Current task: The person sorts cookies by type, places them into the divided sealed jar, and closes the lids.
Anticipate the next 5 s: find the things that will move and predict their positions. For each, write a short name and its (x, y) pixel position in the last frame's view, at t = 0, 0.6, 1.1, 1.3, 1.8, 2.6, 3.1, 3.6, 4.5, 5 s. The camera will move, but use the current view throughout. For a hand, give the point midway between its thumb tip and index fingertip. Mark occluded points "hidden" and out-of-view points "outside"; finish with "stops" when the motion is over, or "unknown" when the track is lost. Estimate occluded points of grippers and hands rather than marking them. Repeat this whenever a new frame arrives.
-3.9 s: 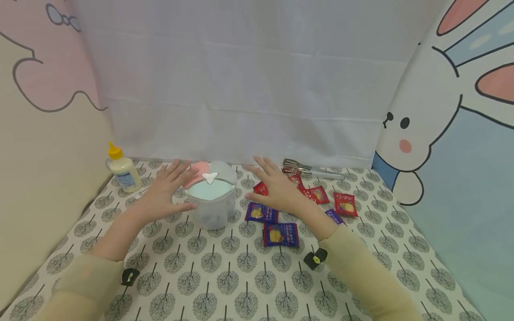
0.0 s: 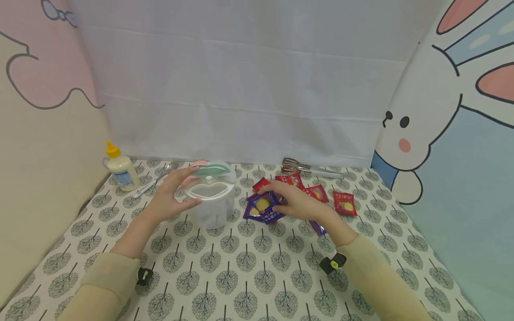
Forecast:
purple cookie packet: (267, 206) (231, 172) (208, 172) (210, 179) (211, 205) (209, 214) stops
purple cookie packet: (255, 211) (255, 211) (255, 211) (255, 211) (255, 211) (255, 211) (261, 211) (261, 203) (238, 162) (212, 168)
right hand: (265, 201) (232, 169) (210, 171) (213, 180) (217, 196) (253, 206) (252, 209) (255, 202) (241, 163) (217, 171)

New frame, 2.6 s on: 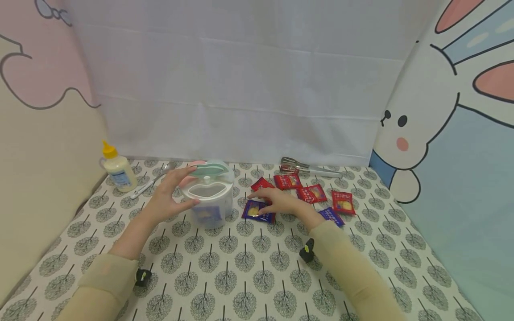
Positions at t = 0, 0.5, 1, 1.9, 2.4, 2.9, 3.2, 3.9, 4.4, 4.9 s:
purple cookie packet: (259, 211) (259, 211) (259, 203) (236, 163) (211, 169) (208, 184) (208, 196) hidden hidden hidden
right hand: (252, 206) (251, 209) (254, 201) (240, 163) (215, 171) (213, 192) (213, 199) (254, 192) (283, 197) (286, 202)

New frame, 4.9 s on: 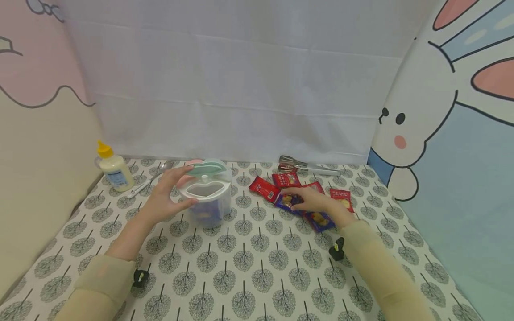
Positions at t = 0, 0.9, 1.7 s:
purple cookie packet: (289, 203) (288, 201) (271, 174)
right hand: (284, 201) (282, 200) (269, 175)

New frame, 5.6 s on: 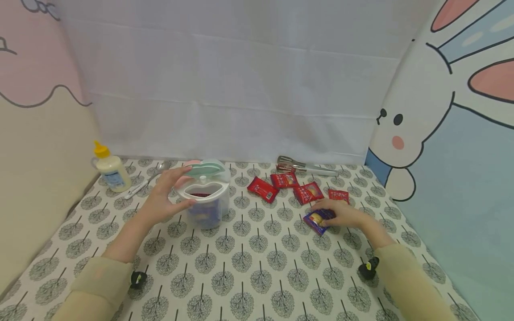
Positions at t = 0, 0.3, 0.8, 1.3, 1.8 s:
purple cookie packet: (320, 219) (320, 218) (316, 210) (302, 192) (277, 171)
right hand: (314, 217) (314, 215) (309, 204) (297, 184) (278, 167)

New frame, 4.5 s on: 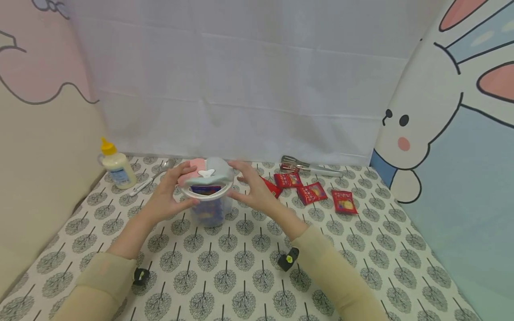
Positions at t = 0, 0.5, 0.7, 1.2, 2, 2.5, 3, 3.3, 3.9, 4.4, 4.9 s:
clear divided jar with pastel flip lids: (208, 193) (208, 192) (208, 192) (208, 192) (210, 193) (219, 193) stops
left hand: (194, 185) (198, 193) (198, 193) (195, 188) (197, 181) (213, 184) (207, 181) (201, 176) (204, 181) (213, 184) (212, 182)
right hand: (225, 179) (221, 191) (220, 193) (218, 194) (218, 187) (229, 182) (229, 184) (226, 195) (228, 193) (235, 183) (234, 182)

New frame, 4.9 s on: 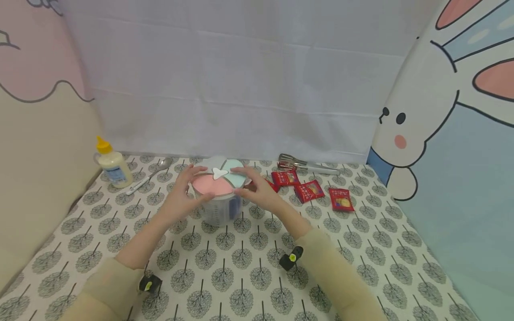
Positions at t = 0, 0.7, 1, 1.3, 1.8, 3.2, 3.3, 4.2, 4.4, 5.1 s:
red cookie packet: (272, 185) (272, 185) (272, 185) (272, 185) (272, 185) (272, 185) (272, 185) (272, 185) (272, 185) (260, 186)
right hand: (231, 181) (224, 190) (225, 190) (232, 185) (229, 185) (227, 175) (226, 172) (244, 164) (252, 172) (257, 183)

